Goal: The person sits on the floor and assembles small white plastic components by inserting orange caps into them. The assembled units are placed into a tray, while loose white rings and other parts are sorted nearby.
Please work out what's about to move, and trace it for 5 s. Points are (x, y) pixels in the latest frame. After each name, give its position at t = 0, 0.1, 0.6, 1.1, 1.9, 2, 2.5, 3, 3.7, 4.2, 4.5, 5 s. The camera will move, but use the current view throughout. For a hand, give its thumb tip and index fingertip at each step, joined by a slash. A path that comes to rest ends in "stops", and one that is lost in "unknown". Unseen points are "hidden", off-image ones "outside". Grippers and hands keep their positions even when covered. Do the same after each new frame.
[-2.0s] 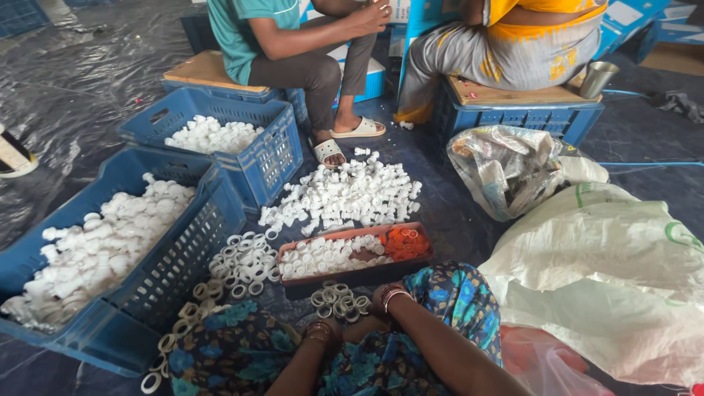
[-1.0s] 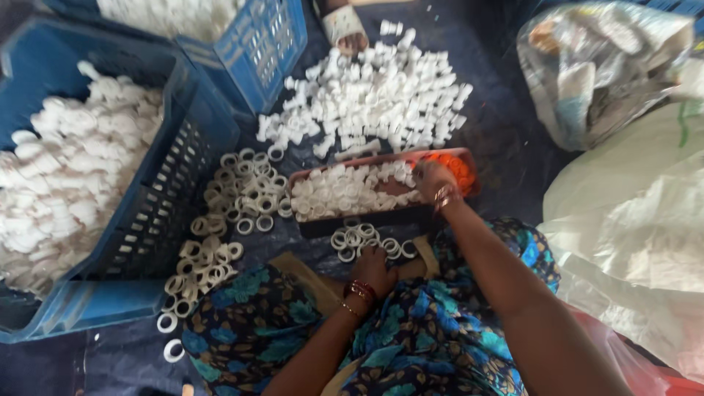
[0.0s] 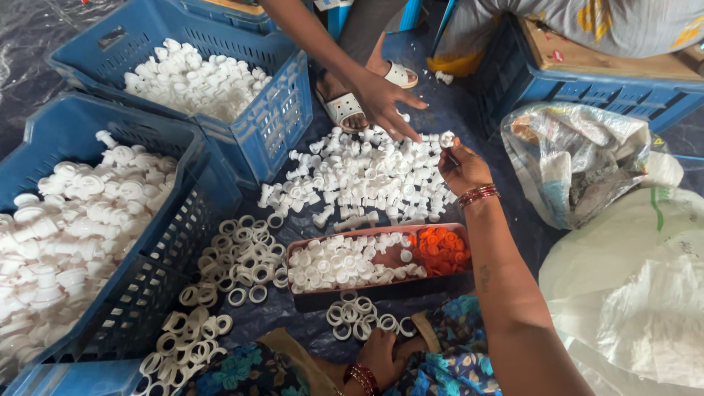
small white plastic fitting: (447, 140) (449, 127) (444, 95) hidden hidden hidden hidden hidden hidden hidden hidden hidden
white plastic tap body: hidden hidden hidden hidden hidden hidden (379, 315) (384, 308) (384, 265) (358, 254) (360, 255) (367, 255)
orange cap: hidden hidden hidden hidden hidden hidden hidden hidden hidden (421, 226) (422, 227) (392, 238)
left hand: (407, 355)/(395, 334) (409, 356)/(392, 343) (406, 358)/(392, 341) (406, 354)/(393, 341) (408, 338)/(402, 328) (405, 330)/(400, 323) (386, 316)/(379, 306) (394, 313)/(381, 300) (386, 277)/(378, 254) (365, 262)/(363, 264) (365, 266)/(358, 248) (374, 266)/(365, 247)
right hand: (455, 140)/(452, 141) (458, 132)/(455, 134) (450, 112)/(449, 111) (405, 213)/(400, 209) (392, 253)/(390, 245) (382, 240)/(383, 235) (378, 217)/(383, 201) (424, 247)/(425, 240) (428, 243)/(429, 240) (431, 229)/(427, 225) (433, 232)/(430, 225) (405, 241)/(404, 235)

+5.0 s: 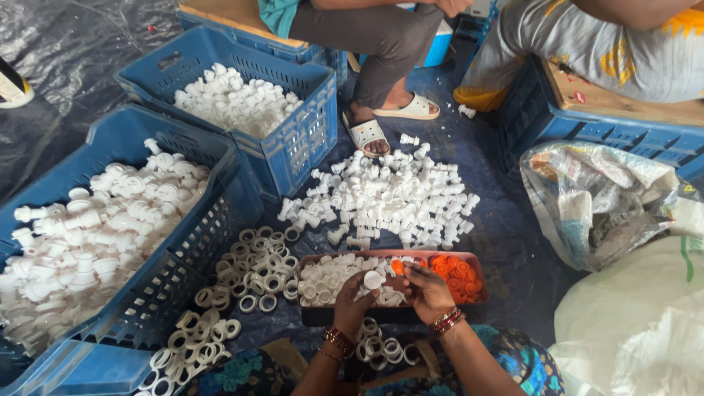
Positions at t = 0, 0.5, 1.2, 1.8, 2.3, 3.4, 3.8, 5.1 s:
white plastic tap body: (371, 282) (373, 289) stops
orange cap: (397, 267) (387, 282) (381, 290) (380, 291) (376, 292) (376, 290) (376, 292) hidden
left hand: (377, 293)/(370, 274) (377, 306)/(369, 285) (382, 304)/(376, 281) stops
right hand: (410, 271)/(409, 266) (399, 288)/(399, 284) (389, 291)/(388, 286) (392, 288)/(391, 282) (420, 286)/(421, 282) (387, 291)/(388, 284) (391, 293)/(388, 286) (389, 296)/(391, 278)

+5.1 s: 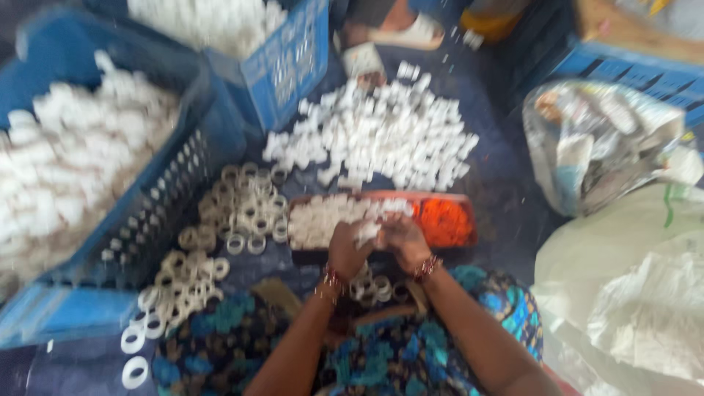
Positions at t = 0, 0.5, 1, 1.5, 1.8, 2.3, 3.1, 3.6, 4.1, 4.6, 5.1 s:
white plastic tap body: (366, 232) (356, 225) (356, 229) (369, 231) (374, 231) (379, 239) (380, 236) (380, 237) (379, 236) (378, 246) (380, 246)
left hand: (374, 243)/(368, 221) (360, 228)/(360, 216) (356, 230)/(357, 218) (370, 232)/(370, 224) (375, 236)/(374, 228) (379, 240)/(378, 232) (377, 241)/(377, 233) (377, 245)/(375, 241) (376, 239)/(375, 237) (376, 242)/(376, 245) (378, 248)/(377, 249)
right hand: (381, 236)/(384, 217) (376, 286)/(376, 259) (375, 275)/(380, 263) (379, 245)/(373, 221) (384, 243)/(373, 219) (391, 245)/(375, 225) (387, 240)/(382, 212) (385, 242)/(379, 223) (383, 237)/(380, 214) (387, 246)/(376, 226) (383, 249)/(378, 232)

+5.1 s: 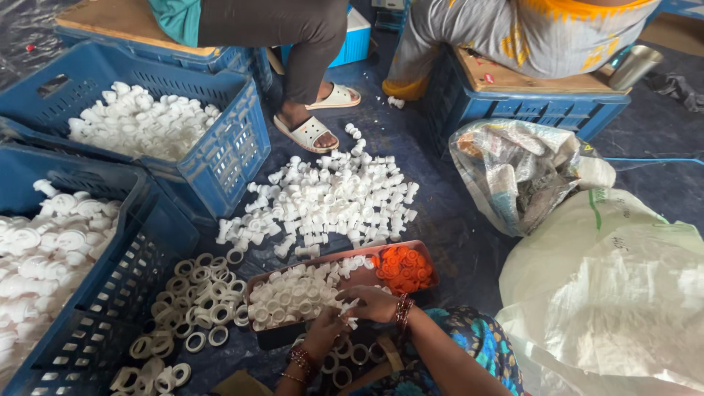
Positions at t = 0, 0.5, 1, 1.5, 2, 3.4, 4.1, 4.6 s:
white plastic tap body: hidden hidden hidden hidden (320, 297) (335, 320) stops
left hand: (345, 314)/(346, 315) (349, 325)/(342, 312) (343, 319)/(342, 317) (346, 312)/(333, 298) (329, 297)/(317, 295) (343, 327)/(331, 312) (343, 323)/(332, 306) (345, 325)/(336, 306)
right hand: (348, 314)/(341, 298) (351, 317)/(350, 311) (350, 316)/(343, 301) (344, 300)/(339, 293) (234, 241)/(229, 228) (393, 282)/(405, 274) (347, 309)/(347, 304) (342, 311)/(341, 306)

